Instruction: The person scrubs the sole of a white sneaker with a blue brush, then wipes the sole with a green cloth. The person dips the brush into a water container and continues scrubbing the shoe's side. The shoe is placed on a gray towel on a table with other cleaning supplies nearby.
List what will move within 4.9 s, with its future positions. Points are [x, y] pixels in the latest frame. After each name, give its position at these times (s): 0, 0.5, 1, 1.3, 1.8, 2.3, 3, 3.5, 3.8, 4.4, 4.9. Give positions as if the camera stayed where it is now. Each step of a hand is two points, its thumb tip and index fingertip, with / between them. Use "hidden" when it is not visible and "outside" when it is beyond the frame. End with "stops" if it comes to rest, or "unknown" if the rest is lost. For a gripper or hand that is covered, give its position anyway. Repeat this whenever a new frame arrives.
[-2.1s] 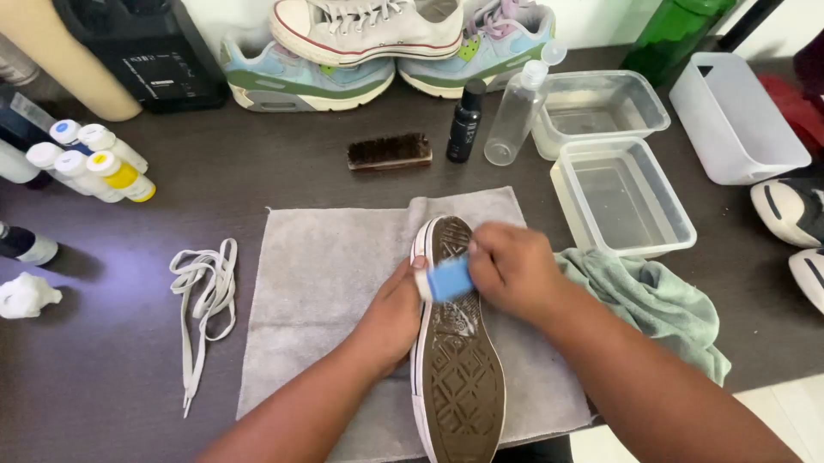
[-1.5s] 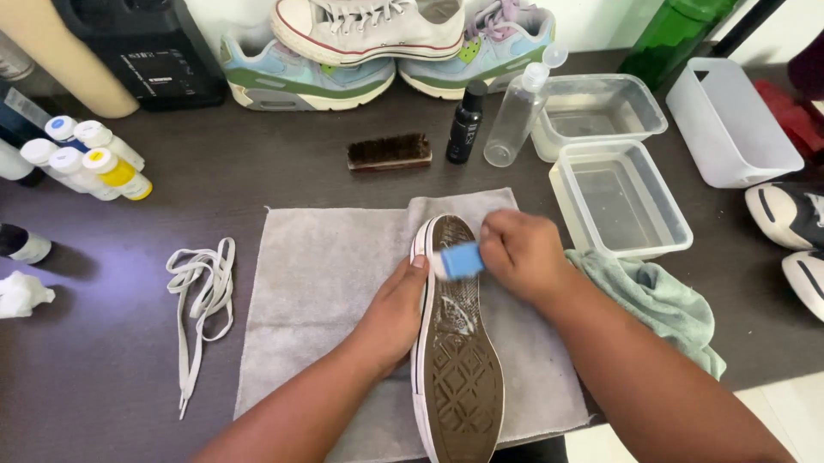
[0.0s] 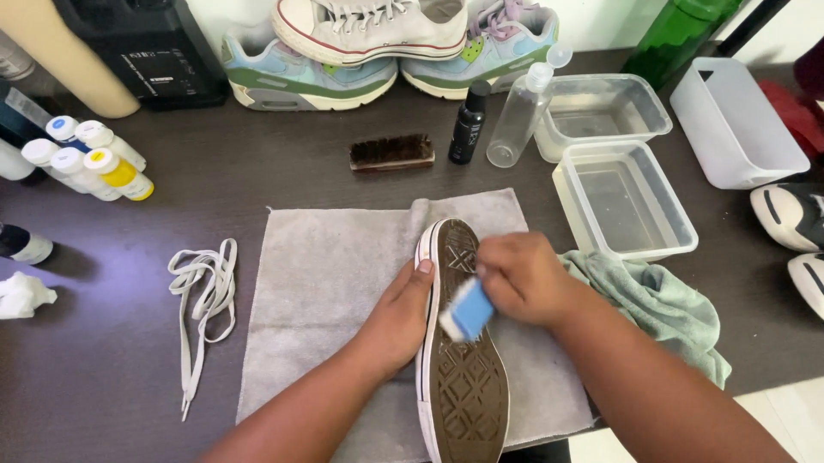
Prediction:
blue scrub brush: [469, 310] [478, 320] [475, 240] [462, 302] [469, 240] [458, 221] [471, 248] [465, 222] [473, 261] [454, 223] [445, 249]
right hand: [479, 270]/[486, 280] [485, 279]/[496, 288] [501, 216]/[511, 230] [470, 259]/[493, 275] [496, 219]/[509, 236] [487, 201]/[497, 220] [494, 217]/[508, 239] [495, 201]/[506, 223] [491, 225]/[508, 248] [481, 201]/[499, 222] [469, 220]/[484, 240]

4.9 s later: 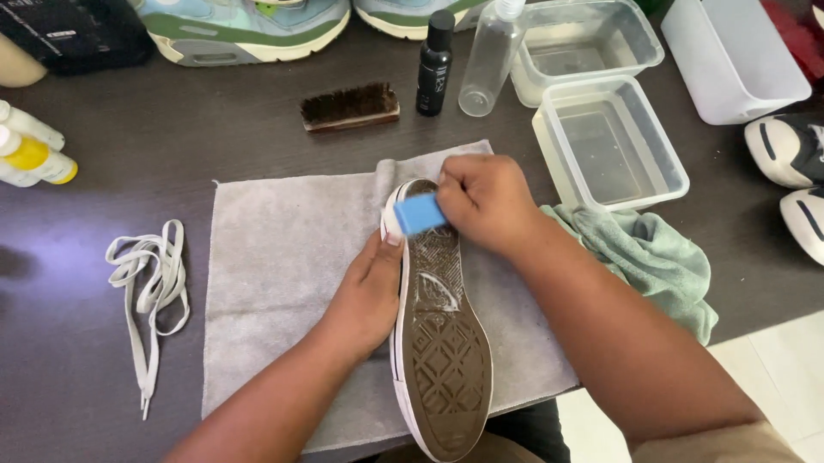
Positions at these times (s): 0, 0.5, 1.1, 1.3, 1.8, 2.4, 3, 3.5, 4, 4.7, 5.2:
blue scrub brush: [418, 213] [437, 260] [441, 212] [450, 279] [454, 243] [423, 198] [447, 224] [444, 188] [426, 176] [446, 207] [439, 215]
right hand: [443, 179]/[460, 201] [448, 212]/[477, 231] [466, 179]/[487, 196] [453, 229]/[485, 245] [471, 208]/[490, 218] [455, 166]/[468, 189] [467, 188]/[491, 208] [477, 164]/[490, 184] [458, 158]/[473, 179] [475, 178]/[488, 198] [469, 180]/[489, 200]

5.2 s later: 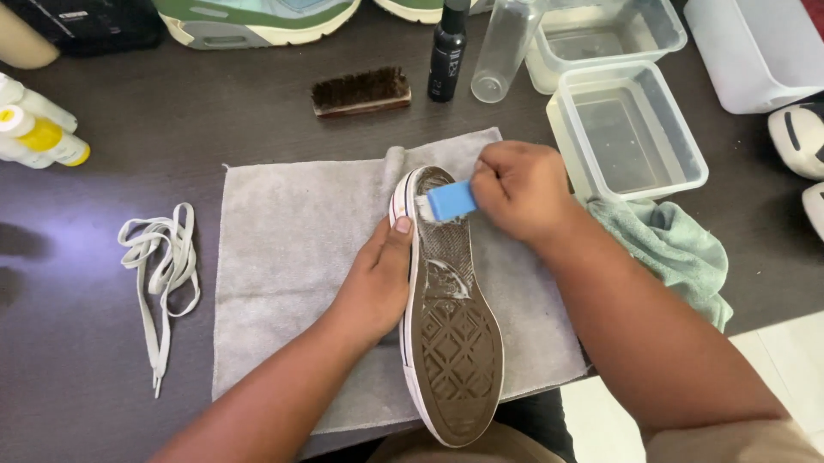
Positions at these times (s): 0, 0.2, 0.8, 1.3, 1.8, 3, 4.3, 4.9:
blue scrub brush: [449, 202] [448, 269] [443, 213] [433, 289] [458, 299] [467, 279] [461, 242] [434, 296]
right hand: [480, 167]/[500, 188] [464, 210]/[489, 227] [470, 172]/[496, 194] [441, 239]/[467, 249] [463, 252]/[486, 258] [475, 236]/[497, 243] [477, 200]/[503, 210] [439, 247]/[469, 256]

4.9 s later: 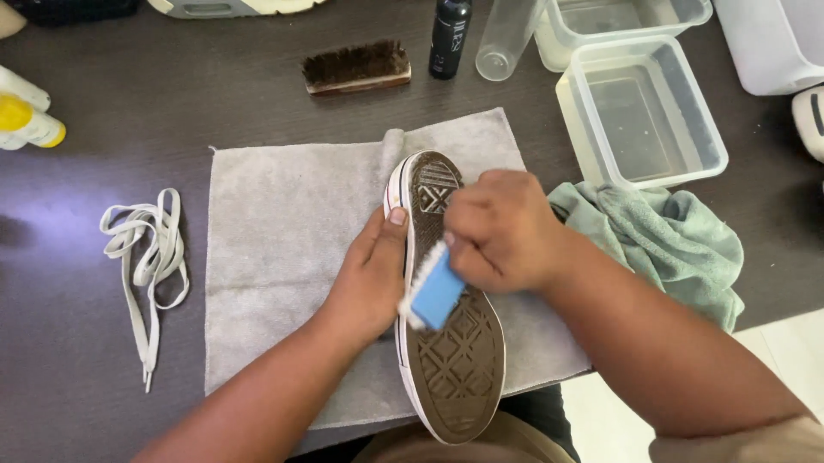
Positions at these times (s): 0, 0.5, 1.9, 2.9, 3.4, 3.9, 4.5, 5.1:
blue scrub brush: [435, 288] [467, 279] [430, 271] [464, 223] [441, 226] [442, 295] [458, 173] [421, 221]
left hand: [406, 207]/[416, 203] [404, 209]/[426, 199] [399, 206]/[421, 199] [401, 211]/[420, 201] [381, 212]/[406, 207] [400, 209]/[420, 204] [406, 206]/[419, 196] [393, 213]/[422, 203]
right hand: [441, 237]/[473, 246] [469, 232]/[499, 238] [442, 222]/[475, 230] [486, 180]/[507, 192] [466, 183]/[490, 194] [446, 241]/[475, 249] [493, 146]/[507, 164] [445, 178]/[468, 194]

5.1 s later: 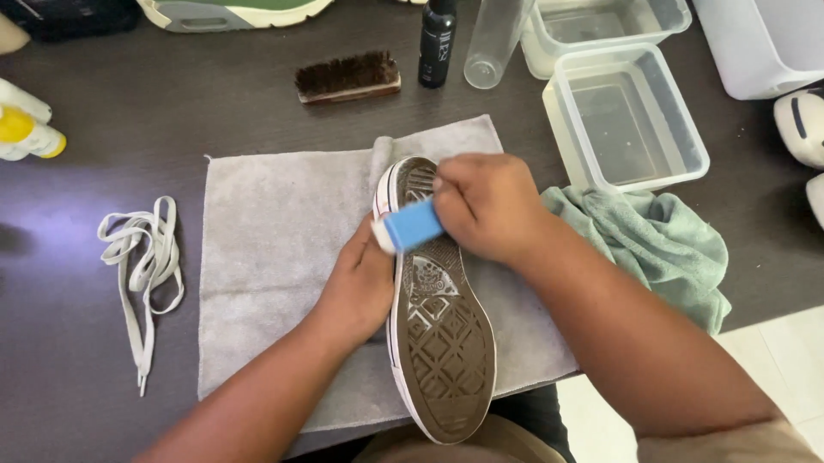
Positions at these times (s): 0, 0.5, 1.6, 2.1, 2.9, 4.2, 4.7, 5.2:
blue scrub brush: [412, 226] [439, 214] [414, 191] [439, 227] [443, 234] [442, 194] [426, 235] [454, 259]
right hand: [434, 185]/[457, 201] [465, 180]/[484, 201] [442, 157]/[462, 183] [458, 186]/[479, 206] [455, 189]/[478, 209] [468, 161]/[489, 179] [445, 194]/[463, 206] [462, 217]/[486, 227]

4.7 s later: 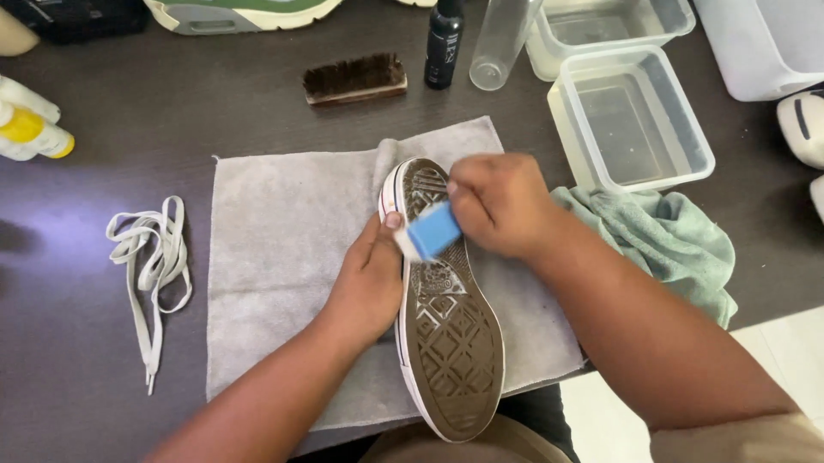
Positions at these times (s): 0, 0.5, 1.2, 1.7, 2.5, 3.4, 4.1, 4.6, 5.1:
blue scrub brush: [431, 231] [460, 255] [426, 244] [455, 208] [453, 186] [427, 165] [446, 164] [423, 164] [429, 199]
right hand: [451, 191]/[469, 203] [468, 214]/[492, 224] [444, 196]/[468, 214] [480, 175]/[499, 192] [482, 157]/[503, 175] [465, 141]/[476, 164] [482, 143]/[499, 162] [458, 143]/[474, 162] [454, 170]/[474, 189]

